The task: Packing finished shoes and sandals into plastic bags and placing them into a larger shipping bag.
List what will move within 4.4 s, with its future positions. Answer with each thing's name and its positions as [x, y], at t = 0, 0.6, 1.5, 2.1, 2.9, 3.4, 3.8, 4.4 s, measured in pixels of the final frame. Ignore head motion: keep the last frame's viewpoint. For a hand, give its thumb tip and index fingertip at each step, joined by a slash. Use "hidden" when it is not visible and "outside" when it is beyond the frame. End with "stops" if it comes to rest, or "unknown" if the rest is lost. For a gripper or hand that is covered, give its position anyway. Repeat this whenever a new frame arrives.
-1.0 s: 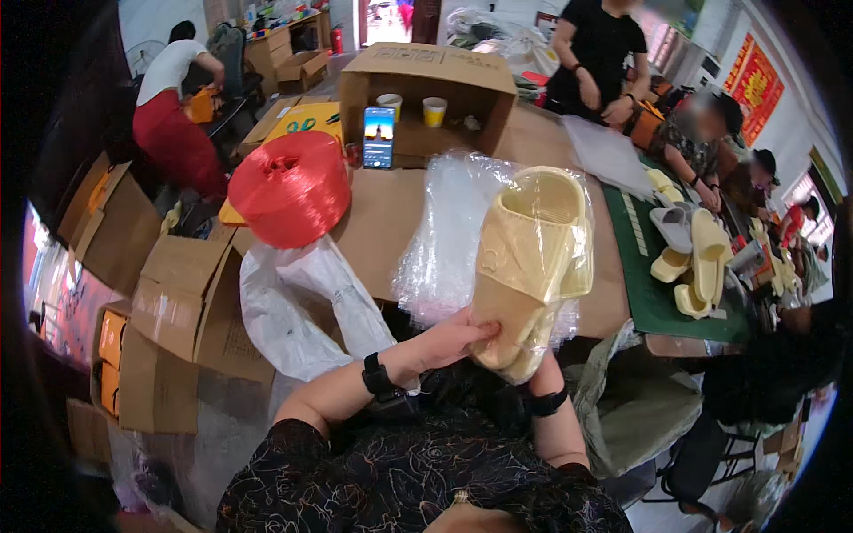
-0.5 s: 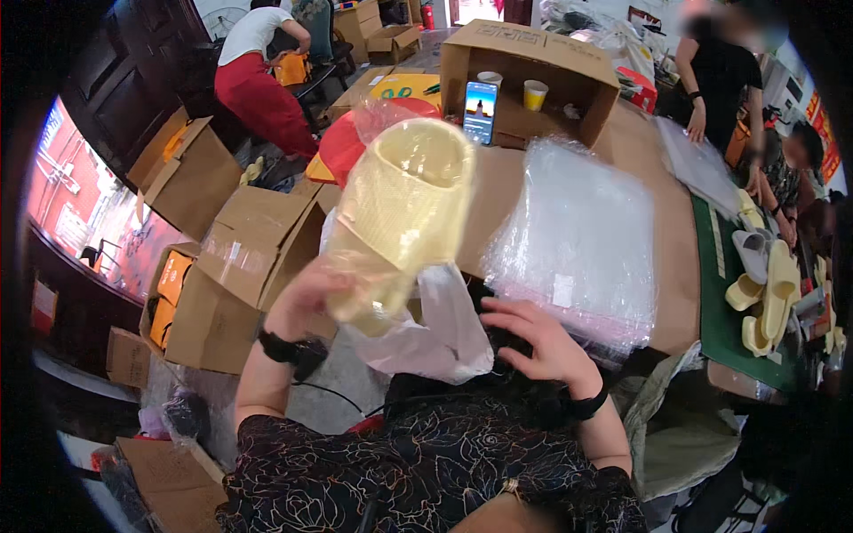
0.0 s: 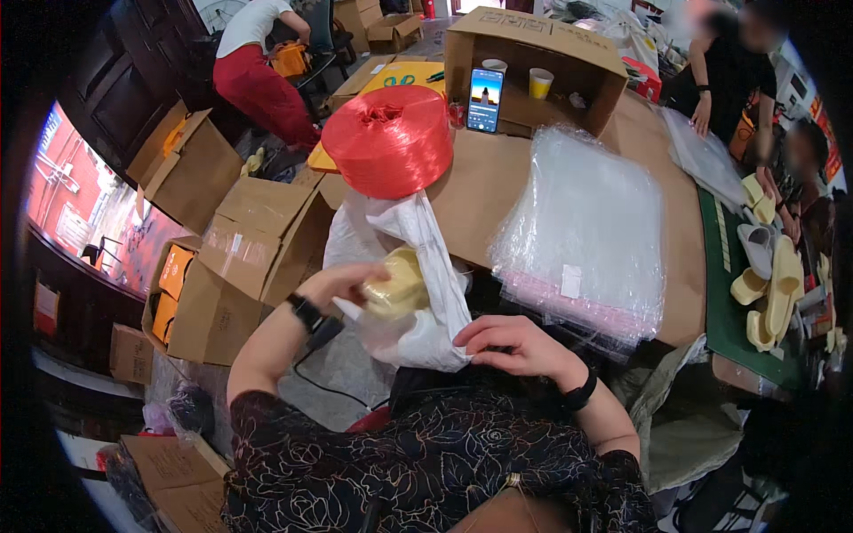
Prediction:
white woven shipping sack: [420, 293] [405, 275] [391, 289] [379, 281] [376, 277] [381, 285] [402, 259] [402, 259]
left hand: [389, 267]/[401, 273] [401, 332]/[393, 337] [334, 254]/[343, 258] [320, 238]/[328, 234] [291, 218]/[290, 221] [405, 317]/[408, 308] [363, 255]/[362, 243] [574, 311]/[604, 268]
right hand: [480, 359]/[474, 352] [481, 316]/[471, 306] [479, 270]/[479, 266] [486, 289]/[484, 283] [482, 296]/[478, 288] [499, 287]/[486, 289] [465, 345]/[460, 329] [718, 290]/[728, 282]

